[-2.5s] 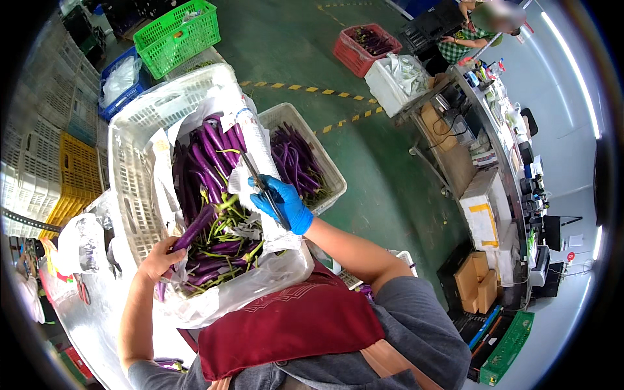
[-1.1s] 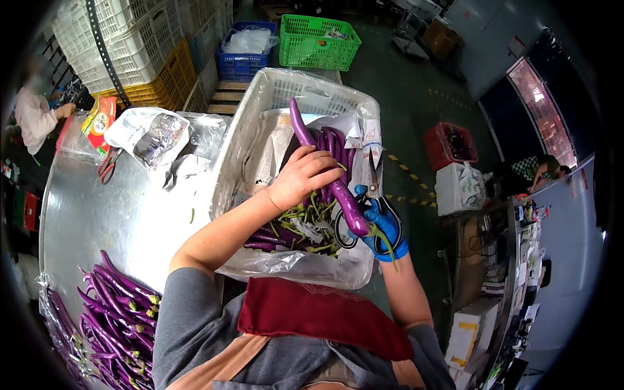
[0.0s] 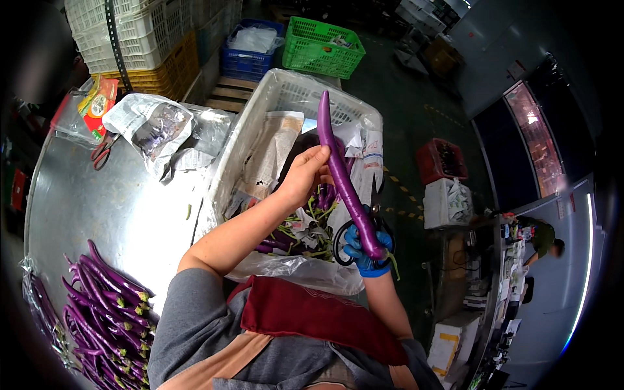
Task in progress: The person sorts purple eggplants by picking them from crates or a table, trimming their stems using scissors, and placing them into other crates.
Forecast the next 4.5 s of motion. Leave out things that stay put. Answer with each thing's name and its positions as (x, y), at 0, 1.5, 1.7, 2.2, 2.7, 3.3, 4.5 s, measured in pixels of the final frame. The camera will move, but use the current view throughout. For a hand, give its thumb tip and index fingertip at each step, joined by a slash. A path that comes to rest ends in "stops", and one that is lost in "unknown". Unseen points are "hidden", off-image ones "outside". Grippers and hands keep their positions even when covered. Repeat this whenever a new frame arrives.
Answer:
black scissors: (369, 222) (359, 213) (359, 221) (380, 228) (379, 231) (376, 229) (382, 225)
long purple eggplant: (341, 178) (129, 163) (73, 292) hidden hidden hidden hidden
long purple eggplant: hidden hidden hidden hidden (328, 168) (318, 159) hidden
folded newspaper sheet: (270, 151) (270, 151) (270, 151) (270, 151) (270, 151) (270, 151) (259, 139)
left hand: (326, 148)/(335, 155) (147, 191)/(133, 174) (93, 264)/(75, 259) (252, 188)/(253, 176) (339, 199)/(331, 197) (309, 166)/(318, 185) (262, 152)/(260, 152)
right hand: (382, 235)/(363, 207) (355, 221)/(353, 213) (362, 213)/(357, 214) (371, 228)/(373, 218) (379, 231)/(367, 222) (376, 229)/(364, 220) (374, 226)/(384, 210)

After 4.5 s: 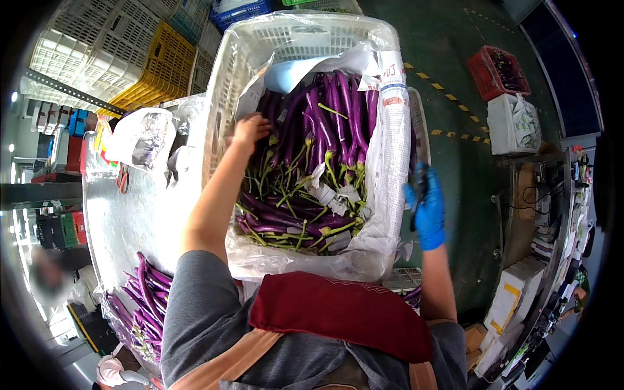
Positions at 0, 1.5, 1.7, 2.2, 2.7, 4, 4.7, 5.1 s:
black scissors: (419, 185) (396, 187) (395, 187) (394, 187) (393, 185) hidden (351, 178) (368, 201)
bunch of purple eggplants: hidden (328, 123) (329, 121) (334, 113) (304, 113) (351, 210) (176, 106) (221, 113)
folded newspaper sheet: (250, 105) (276, 106) stops
left hand: (262, 116)/(263, 115) (341, 106)/(337, 102) (338, 108)/(337, 106) (344, 132)/(342, 119) (313, 121)/(317, 112) (348, 210)/(383, 206) (185, 125)/(203, 85) (200, 108)/(237, 89)
right hand: (408, 187)/(421, 163) (381, 188)/(401, 170) (379, 189)/(400, 171) (377, 189)/(398, 170) (380, 185)/(394, 167) (387, 144)/(353, 123) (358, 197)/(344, 169) (362, 227)/(359, 194)

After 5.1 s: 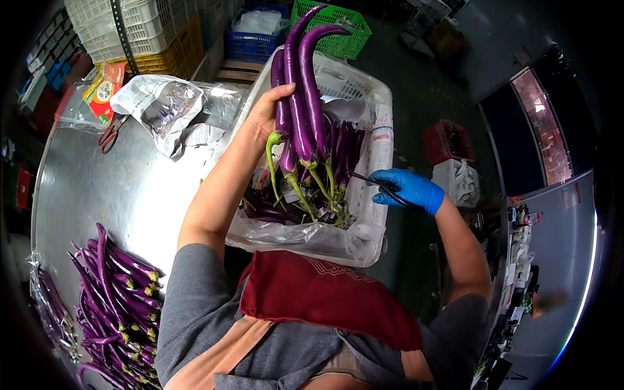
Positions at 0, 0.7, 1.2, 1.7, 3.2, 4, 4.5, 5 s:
black scissors: (380, 184) (378, 186) (356, 184) (361, 179) (360, 180) (382, 192) (381, 191) (386, 198)
bunch of purple eggplants: (299, 97) (301, 108) (302, 112) (321, 102) (88, 209) hidden hidden hidden
folded newspaper sheet: (285, 124) (285, 124) (285, 124) (285, 124) (285, 124) (285, 124) (280, 111) (287, 112)
left hand: (294, 85)/(313, 88) (304, 103)/(313, 100) (308, 109)/(313, 104) (335, 120)/(328, 102) (99, 206)/(106, 209) (91, 159)/(89, 142) (269, 137)/(266, 136) (274, 138)/(272, 133)
right hand: (376, 202)/(371, 182) (375, 193)/(372, 182) (360, 192)/(356, 180) (353, 192)/(347, 177) (353, 187)/(350, 176) (377, 191)/(376, 180) (384, 188)/(376, 181) (391, 195)/(376, 190)

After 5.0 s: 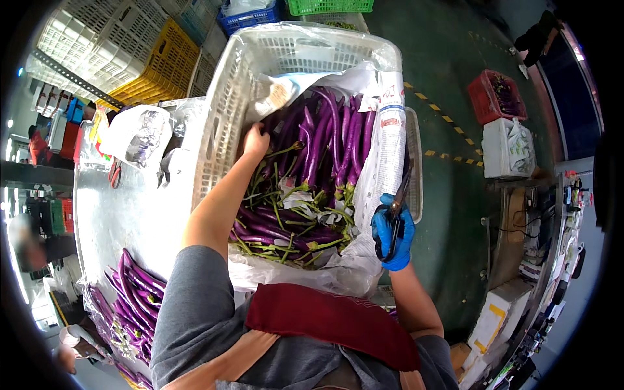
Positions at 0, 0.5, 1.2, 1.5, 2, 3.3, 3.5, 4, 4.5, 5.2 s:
black scissors: (395, 210) (399, 213) (398, 219) (400, 218) (398, 209) (387, 233) (416, 240) (463, 241) (465, 207) (406, 258)
bunch of purple eggplants: (336, 141) (341, 129) (341, 131) (334, 130) (322, 132) (178, 223) (182, 228) (305, 316) (434, 241) (328, 294)
slender curved purple eggplant: hidden hidden hidden hidden hidden (368, 122) (411, 120) (468, 149) (441, 175) hidden
folded newspaper sheet: (265, 105) (263, 123) stops
left hand: (268, 132)/(266, 125) (355, 148)/(337, 133) (365, 147)/(350, 147) (371, 143)/(361, 147) (316, 142)/(331, 145) (273, 168)/(314, 143) (295, 176)/(315, 128) (337, 200)/(337, 144) (364, 187)/(349, 120) (306, 160)/(337, 138)
right hand: (403, 205)/(382, 198) (406, 207)/(385, 200) (396, 215)/(395, 199) (406, 209)/(393, 206) (400, 208)/(382, 201) (365, 234)/(387, 196) (400, 234)/(423, 207) (454, 246)/(475, 234) (454, 207)/(471, 195) (408, 265)/(396, 255)

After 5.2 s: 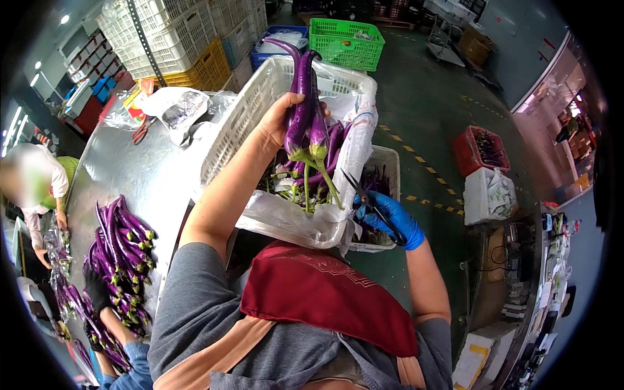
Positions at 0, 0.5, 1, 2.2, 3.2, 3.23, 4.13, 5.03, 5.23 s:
black scissors: (366, 200) (345, 189) (329, 163) (322, 167) (329, 162) (332, 163) (362, 183) (354, 180) (354, 182)
bunch of purple eggplants: (304, 105) (296, 112) (294, 111) (294, 62) (98, 277) (96, 275) hidden hidden hidden
left hand: (302, 97)/(320, 97) (301, 104)/(314, 103) (305, 105)/(309, 115) (288, 97)/(278, 65) (103, 273)/(96, 273) (106, 281)/(99, 281) (320, 175)/(317, 167) (319, 168)/(320, 168) (324, 171)/(327, 168)
right hand: (368, 205)/(357, 199) (344, 207)/(338, 181) (330, 178)/(321, 160) (317, 170)/(321, 165) (326, 156)/(322, 153) (326, 154)/(323, 151) (366, 179)/(353, 172) (359, 176)/(346, 173) (358, 178)/(345, 173)

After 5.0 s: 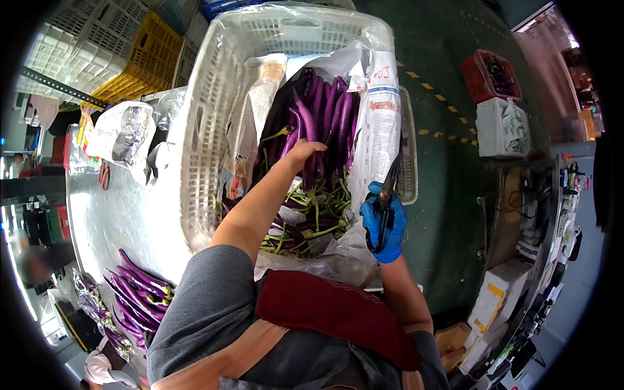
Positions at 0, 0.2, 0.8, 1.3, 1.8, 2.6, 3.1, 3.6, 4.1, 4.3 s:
black scissors: (384, 199) (384, 200) (385, 204) (387, 203) (389, 199) (413, 147) (452, 127) (443, 121) (389, 182) (361, 174)
bunch of purple eggplants: (312, 138) (322, 148) (328, 137) (342, 138) (322, 128) (416, 63) (438, 197) (425, 194) (402, 61) (117, 140)
left hand: (325, 150)/(325, 145) (334, 157)/(335, 146) (336, 148)/(318, 130) (354, 152)/(346, 142) (322, 140)/(328, 127) (360, 134)/(370, 49) (440, 209)/(484, 193) (441, 217)/(478, 201) (311, 230)/(310, 113) (108, 180)/(138, 86)
right hand: (391, 194)/(371, 186) (389, 194)/(370, 186) (390, 195)/(373, 188) (392, 199)/(372, 191) (395, 194)/(376, 187) (419, 138)/(403, 121) (433, 154)/(421, 121) (408, 148)/(398, 110) (413, 108)/(338, 62) (338, 197)/(320, 145)

